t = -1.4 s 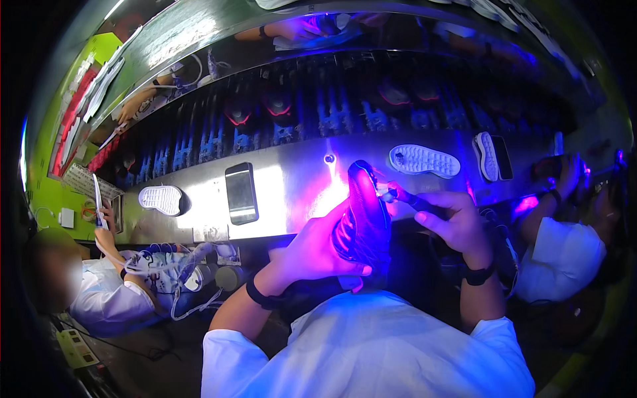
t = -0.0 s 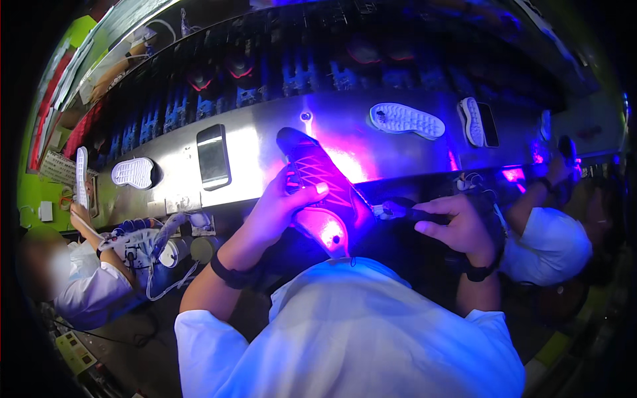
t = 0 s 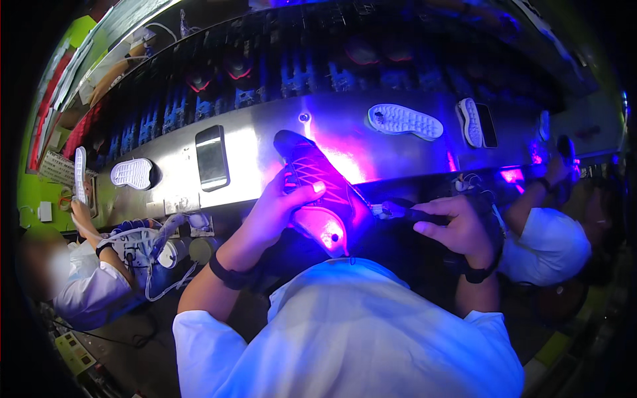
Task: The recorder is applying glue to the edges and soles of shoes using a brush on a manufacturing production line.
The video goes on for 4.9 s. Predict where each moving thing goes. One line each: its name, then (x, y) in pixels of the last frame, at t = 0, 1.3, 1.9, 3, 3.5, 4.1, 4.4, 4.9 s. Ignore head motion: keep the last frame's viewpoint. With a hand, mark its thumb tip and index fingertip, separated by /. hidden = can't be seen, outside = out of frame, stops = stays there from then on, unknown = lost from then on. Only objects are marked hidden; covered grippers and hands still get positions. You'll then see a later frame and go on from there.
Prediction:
glue brush with hose: (410, 213) (387, 156) (437, 129) (420, 141) stops
black shoe with red trim: (322, 194) (338, 174) (262, 63) stops
left hand: (323, 187)/(320, 168) (318, 153)/(343, 148) (275, 46)/(267, 45) (319, 164)/(304, 140) (262, 271)/(265, 272) (267, 287)/(268, 287) (270, 292)/(271, 291) (257, 290)/(258, 290)
right hand: (417, 230)/(413, 210) (386, 178)/(385, 162) (437, 149)/(437, 138) (363, 55)/(359, 46) (426, 279)/(425, 279) (474, 275)/(470, 270) (506, 253)/(502, 246) (535, 346)/(532, 338)

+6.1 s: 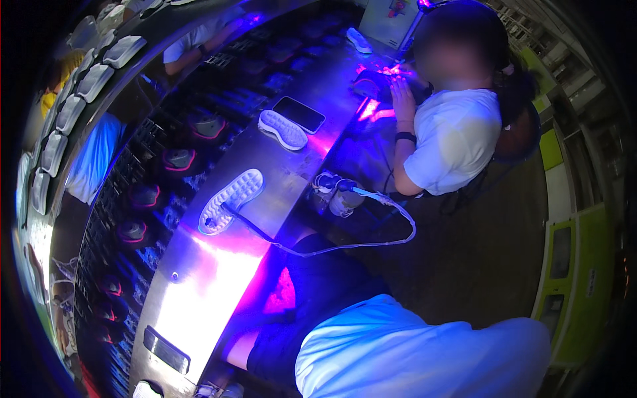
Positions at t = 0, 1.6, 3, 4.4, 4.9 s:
glue brush with hose: (244, 220) (244, 220) (259, 206) (293, 225) (255, 267)
black shoe with red trim: (132, 232) (132, 232) (122, 242) (119, 277) (119, 277)
black shoe with red trim: (145, 196) (145, 196) (145, 196) (202, 317) (228, 338)
right hand: (411, 277)/(410, 276) (115, 265)/(111, 254) (267, 213)/(265, 199) (302, 239)/(291, 221) (268, 271)/(258, 259)

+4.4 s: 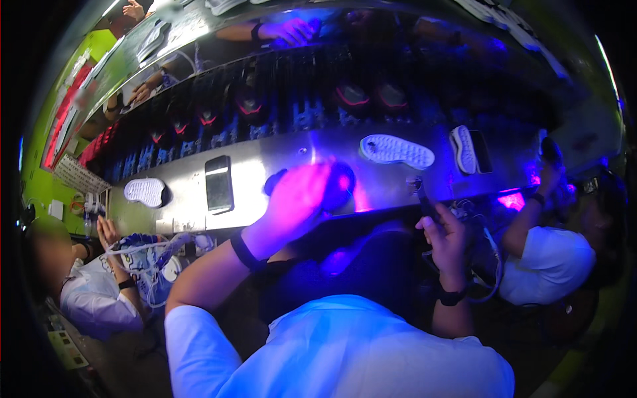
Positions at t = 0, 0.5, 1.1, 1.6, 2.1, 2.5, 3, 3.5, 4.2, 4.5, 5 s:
glue brush with hose: (425, 202) (365, 209) (372, 237) (378, 243) (394, 249) (410, 251) (422, 204) (395, 190) (386, 201) (384, 214) (399, 232)
black shoe with red trim: (317, 189) (304, 235) (303, 239) (310, 234) (326, 225) (344, 207) (343, 171) (322, 181) (343, 200) (352, 203) (338, 204)
left hand: (328, 215)/(329, 172) (335, 276)/(312, 244) (317, 275)/(322, 254) (327, 268)/(330, 242) (350, 251)/(343, 211) (369, 228)/(357, 179) (371, 200)/(361, 148) (330, 225)/(319, 166) (351, 237)/(349, 197) (355, 219)/(352, 205) (341, 210)/(337, 196)
right hand: (421, 218)/(422, 199) (365, 219)/(364, 204) (365, 247)/(363, 231) (376, 250)/(371, 234) (393, 263)/(388, 244) (407, 261)/(408, 243) (417, 209)/(416, 186) (387, 194)/(385, 175) (392, 209)/(388, 189) (387, 221)/(384, 205) (405, 228)/(396, 213)

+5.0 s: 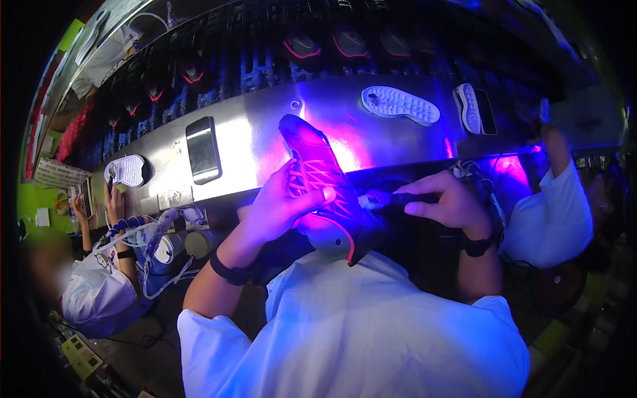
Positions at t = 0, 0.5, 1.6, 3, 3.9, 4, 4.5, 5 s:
glue brush with hose: (398, 199) (414, 196) (409, 189) (415, 57) (419, 130) (424, 134) (429, 142) (357, 147)
black shoe with red trim: (326, 191) (302, 191) (272, 195) (263, 41) (249, 39) stops
black shoe with red trim: (302, 44) (302, 44) (302, 44) (302, 44) (313, 43) (326, 63) (331, 143) (311, 171)
left hand: (330, 191)/(327, 166) (307, 169)/(317, 167) (304, 167)/(355, 176) (284, 45)/(255, 34) (311, 66)/(306, 46) (310, 106)/(316, 82) (337, 167)/(350, 140) (332, 213)/(323, 182)
right hand: (407, 207)/(398, 188) (414, 215)/(410, 191) (395, 193)/(391, 172) (418, 75)/(416, 56) (417, 151)/(418, 134) (420, 154)/(419, 140) (428, 158)/(425, 145) (365, 157)/(365, 146)

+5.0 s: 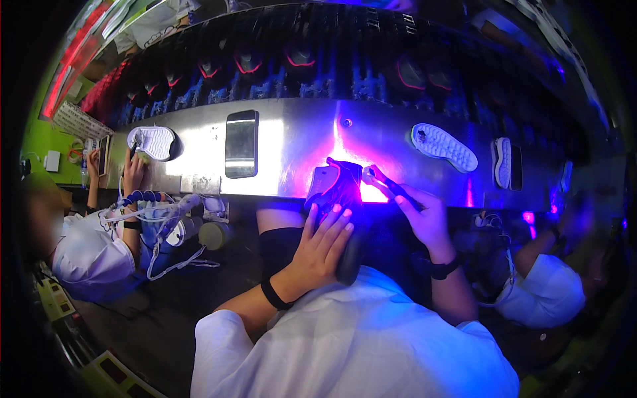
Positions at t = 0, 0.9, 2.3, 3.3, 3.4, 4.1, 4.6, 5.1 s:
glue brush with hose: (392, 187) (390, 219) (451, 229) (443, 174) (442, 175) (442, 215) (446, 228) (455, 222)
black shoe with red trim: (340, 217) (336, 212) (422, 188) (410, 184) (414, 187) (435, 212) (414, 189) (393, 198)
left hand: (351, 252)/(350, 222) (342, 251)/(350, 228) (417, 199)/(410, 154) (389, 242)/(392, 168) (392, 245)/(396, 172) (413, 219)/(408, 197) (408, 195)/(392, 166) (380, 178)/(376, 178)
right hand: (398, 200)/(400, 187) (394, 232)/(390, 223) (445, 248)/(454, 231) (445, 194)/(445, 172) (446, 195)/(446, 172) (443, 229)/(442, 213) (454, 244)/(449, 227) (456, 238)/(457, 216)

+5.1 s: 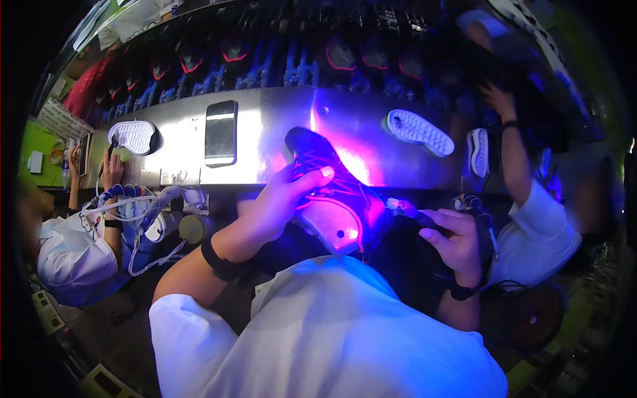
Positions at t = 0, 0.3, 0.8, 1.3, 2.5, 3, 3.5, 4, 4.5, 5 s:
glue brush with hose: (418, 216) (425, 197) (423, 179) (406, 157) (418, 149) (421, 169) (418, 167) (445, 172) (379, 172) (382, 205)
black shoe with red trim: (333, 194) (344, 197) (354, 180) (358, 184) (305, 48) (296, 51) stops
black shoe with red trim: (340, 55) (340, 55) (340, 55) (340, 55) (340, 55) (340, 55) (332, 99) (341, 157) (338, 190) (338, 192)
left hand: (327, 170)/(329, 170) (323, 162)/(344, 175) (331, 176)/(366, 202) (342, 169)/(363, 162) (308, 44)/(299, 35) (322, 39)/(310, 30) (332, 92)/(337, 68) (356, 171)/(375, 150) (350, 228)/(346, 198) (338, 230)/(346, 208)
right hand: (419, 233)/(420, 209) (433, 215)/(433, 191) (427, 191)/(425, 168) (402, 176)/(406, 157) (415, 172)/(420, 155) (417, 189)/(423, 175) (415, 184)/(420, 169) (444, 185)/(443, 173) (386, 183)/(386, 172) (384, 213)/(381, 201)

